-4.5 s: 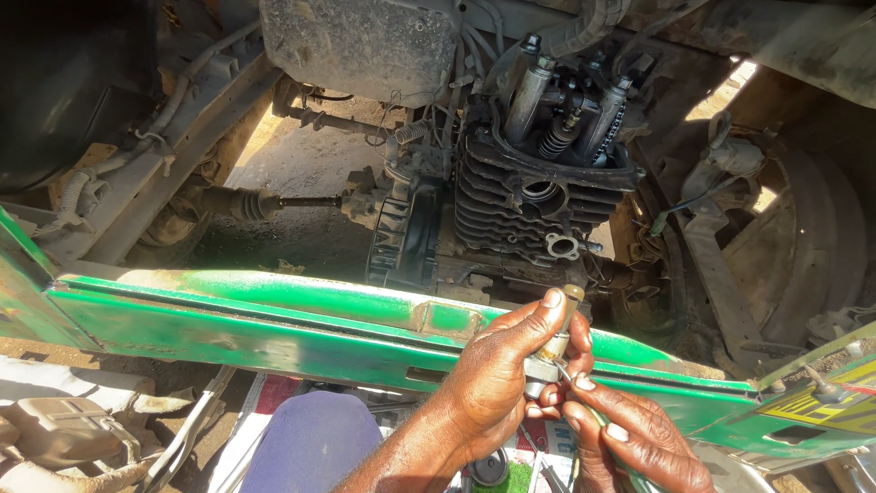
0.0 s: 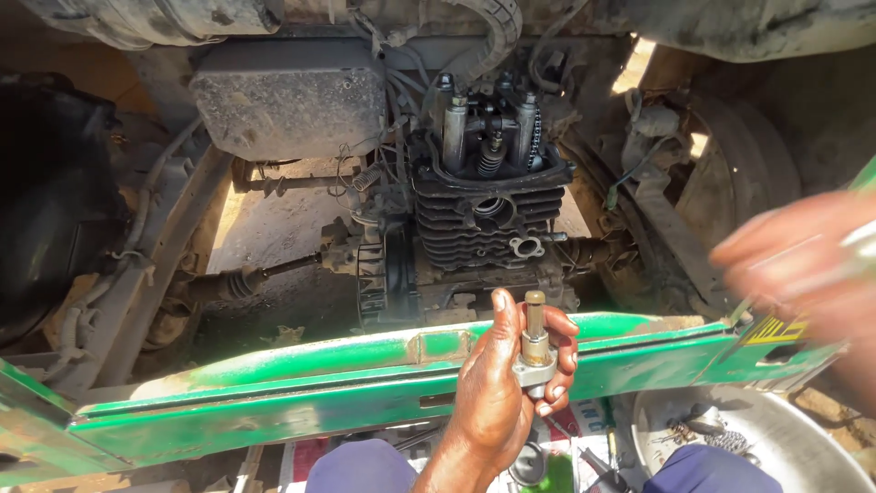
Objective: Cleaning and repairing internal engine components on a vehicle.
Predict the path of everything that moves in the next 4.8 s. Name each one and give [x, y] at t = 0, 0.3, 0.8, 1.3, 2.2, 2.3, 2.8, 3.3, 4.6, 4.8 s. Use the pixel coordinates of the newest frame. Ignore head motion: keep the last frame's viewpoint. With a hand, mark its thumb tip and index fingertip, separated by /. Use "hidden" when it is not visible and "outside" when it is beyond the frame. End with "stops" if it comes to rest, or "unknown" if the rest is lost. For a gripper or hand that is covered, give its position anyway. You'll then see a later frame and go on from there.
metal cam chain tensioner: [535, 349] [544, 343] [548, 325] [522, 341] [483, 348] [496, 349] [492, 339] [464, 332] stops
green-handled screwdriver: [851, 241] [596, 381] [587, 386] [598, 433] [557, 398] [575, 400] [536, 425] [580, 415] [573, 402] [568, 415]
small tensioner cap screw: hidden hidden hidden hidden [525, 389] [529, 391] [523, 362] [501, 347] [508, 354] [509, 351]
left hand: [492, 294]/[565, 334] [508, 308]/[573, 331] [525, 316]/[565, 336] [512, 321]/[554, 304] [466, 309]/[445, 266] [485, 311]/[460, 272] [478, 304]/[447, 275] [444, 291]/[424, 266] [442, 289]/[428, 266] [447, 292]/[432, 269]
right hand: [787, 361]/[767, 330] [576, 396]/[564, 356] [565, 399]/[556, 393] [589, 450]/[581, 434] [528, 397]/[518, 389] [534, 397]/[522, 395] [549, 393]/[534, 345] [496, 386]/[511, 355] [499, 377]/[523, 325] [502, 371]/[509, 346]

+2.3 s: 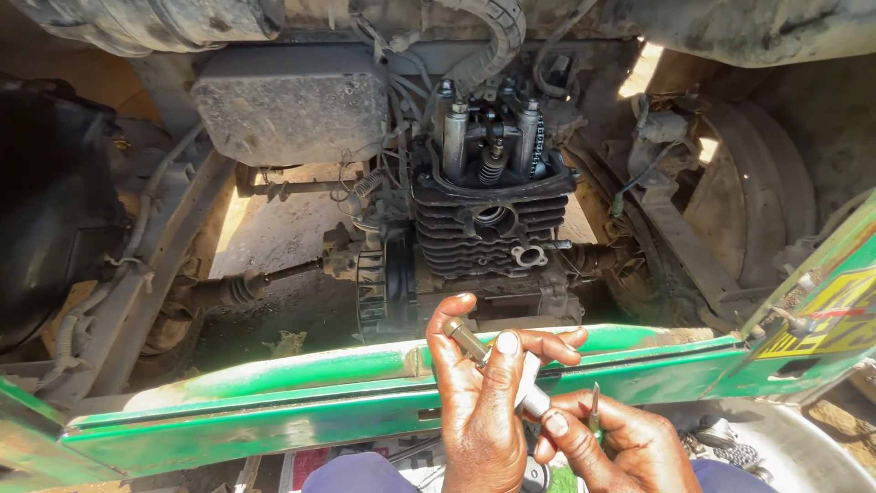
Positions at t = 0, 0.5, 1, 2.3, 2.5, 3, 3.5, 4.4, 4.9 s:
metal cam chain tensioner: [517, 375] [512, 363] [483, 355] [489, 357] [488, 356] [533, 423] outside [519, 402] [508, 399]
green-handled screwdriver: [595, 425] [558, 455] [607, 449] [596, 431] [594, 447] hidden hidden [637, 467] [596, 459]
small tensioner cap screw: [547, 414] [543, 388] [523, 374] [528, 378] [530, 378] [775, 393] hidden hidden hidden
left hand: [507, 336]/[479, 293] [498, 327]/[465, 294] [463, 313]/[441, 285] [461, 311]/[445, 284] [466, 314]/[449, 289] [546, 388]/[542, 335] [490, 467]/[517, 462] [541, 419]/[464, 333] [534, 411]/[442, 328]
right hand: [553, 421]/[539, 418] [571, 420]/[556, 371] [517, 415]/[533, 383] [518, 402]/[544, 347] [522, 398]/[531, 372] [777, 406]/[792, 402] outside [666, 473]/[666, 453] unknown

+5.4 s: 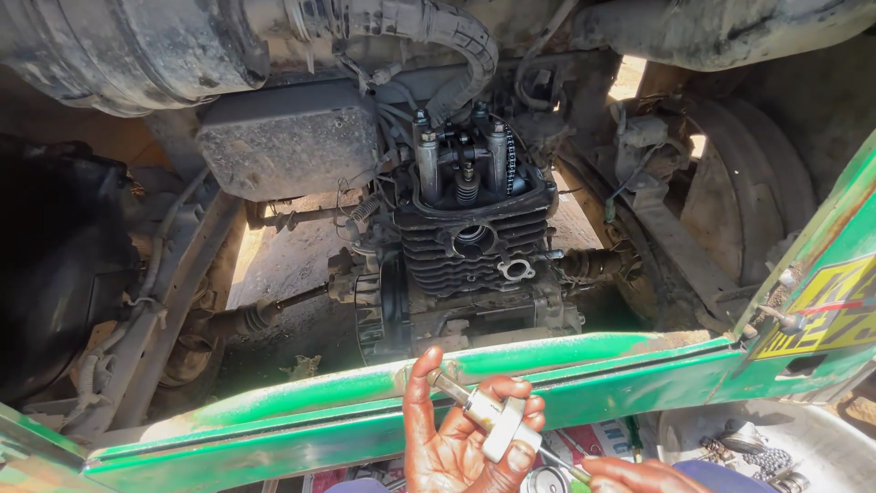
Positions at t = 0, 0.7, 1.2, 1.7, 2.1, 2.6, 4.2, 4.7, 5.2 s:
metal cam chain tensioner: [495, 420] [501, 426] [503, 436] [498, 437] [506, 432] [331, 459] hidden [263, 351] [292, 309]
green-handled screwdriver: [575, 471] [567, 479] [565, 486] outside [567, 487] outside hidden hidden hidden
blue and white sealant tube: hidden hidden hidden hidden hidden hidden hidden [365, 326] [363, 286]
small white tube cap: hidden hidden hidden hidden hidden hidden hidden [314, 293] [327, 256]
left hand: [524, 433]/[433, 344] [528, 453]/[464, 355] [528, 464]/[471, 366] [527, 467]/[478, 370] [520, 467]/[479, 363] outside/[302, 389] unknown
right hand: [600, 475]/[581, 460] outside/[584, 474] outside/[570, 468] outside/[570, 481] outside/[564, 484] outside unknown

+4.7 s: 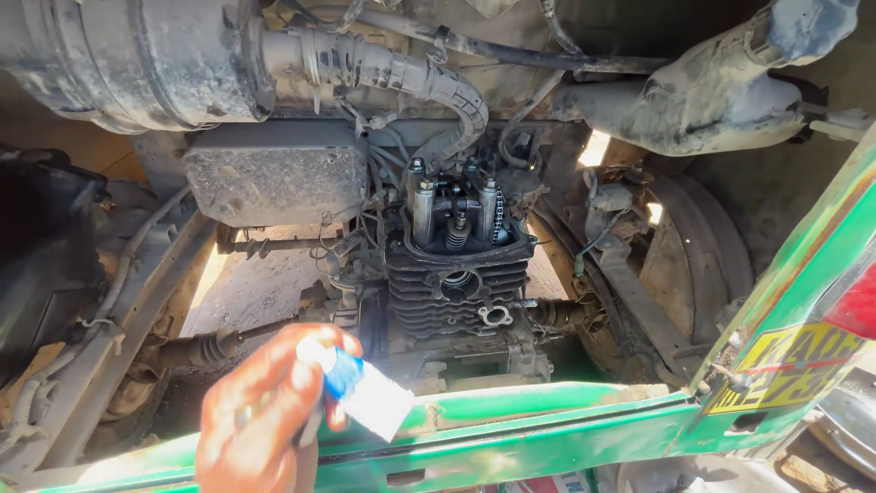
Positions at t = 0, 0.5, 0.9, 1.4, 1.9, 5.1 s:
metal cam chain tensioner: [246, 415] [279, 364] [310, 366] [329, 363] [321, 369] [494, 487]
blue and white sealant tube: [361, 389] [359, 342] [375, 361] [390, 363] [387, 374] outside
small white tube cap: [309, 351] [323, 307] [355, 318] [372, 322] [368, 327] [547, 460]
left hand: [320, 366]/[348, 348] [326, 317]/[338, 298] [361, 330]/[372, 315] [379, 336]/[388, 322] [373, 342]/[385, 326] [552, 467]/[533, 465]

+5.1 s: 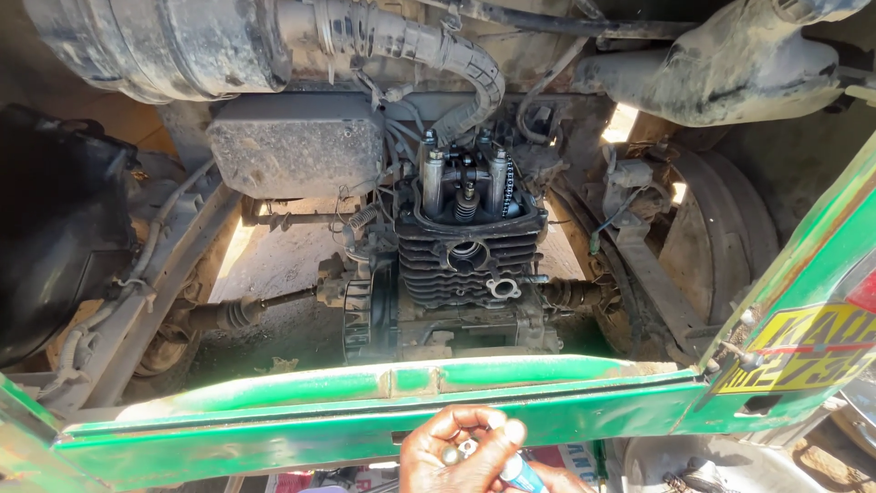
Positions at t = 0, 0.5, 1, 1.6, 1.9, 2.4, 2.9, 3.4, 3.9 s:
metal cam chain tensioner: [458, 452] outside outside outside outside outside outside outside outside
blue and white sealant tube: [520, 472] [543, 477] outside outside outside outside stops
left hand: [516, 435]/[499, 433] outside/[503, 481] outside/[472, 471] outside/[449, 471] outside/[445, 463] outside/[442, 463] outside outside outside

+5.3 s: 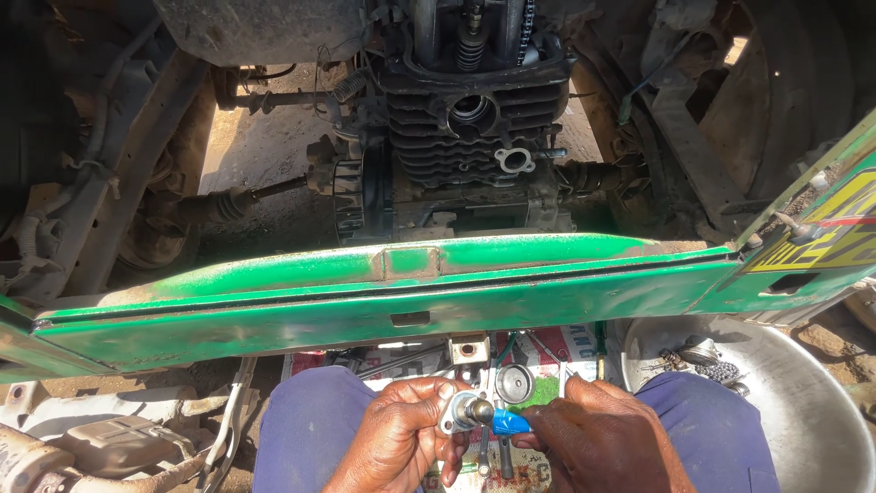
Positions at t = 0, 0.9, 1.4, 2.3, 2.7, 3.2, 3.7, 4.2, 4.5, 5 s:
metal cam chain tensioner: [467, 412] [468, 372] [476, 369] [493, 376] [498, 379] [493, 374] [493, 366] [443, 396] [473, 417] [491, 425]
blue and white sealant tube: [512, 423] [449, 461] [448, 454] [481, 454] [486, 464] [485, 456] [484, 449] hidden hidden hidden
small white tube cap: hidden hidden [512, 437] [490, 446] hidden hidden hidden hidden hidden hidden
left hand: [447, 401]/[473, 396] [435, 373]/[462, 358] [431, 360]/[462, 346] [463, 360]/[483, 354] [466, 369]/[480, 350] [461, 368]/[471, 345] [462, 361]/[469, 345] [410, 386]/[440, 356] [437, 386]/[465, 380] [452, 380]/[479, 384]
right hand: [529, 445]/[531, 427] [473, 461]/[481, 445] [518, 445]/[515, 424] [508, 456]/[511, 431] [509, 440]/[528, 420] [499, 440]/[506, 412] [499, 442]/[518, 426] [521, 421]/[535, 375] [530, 447]/[536, 361] [518, 456]/[513, 376]

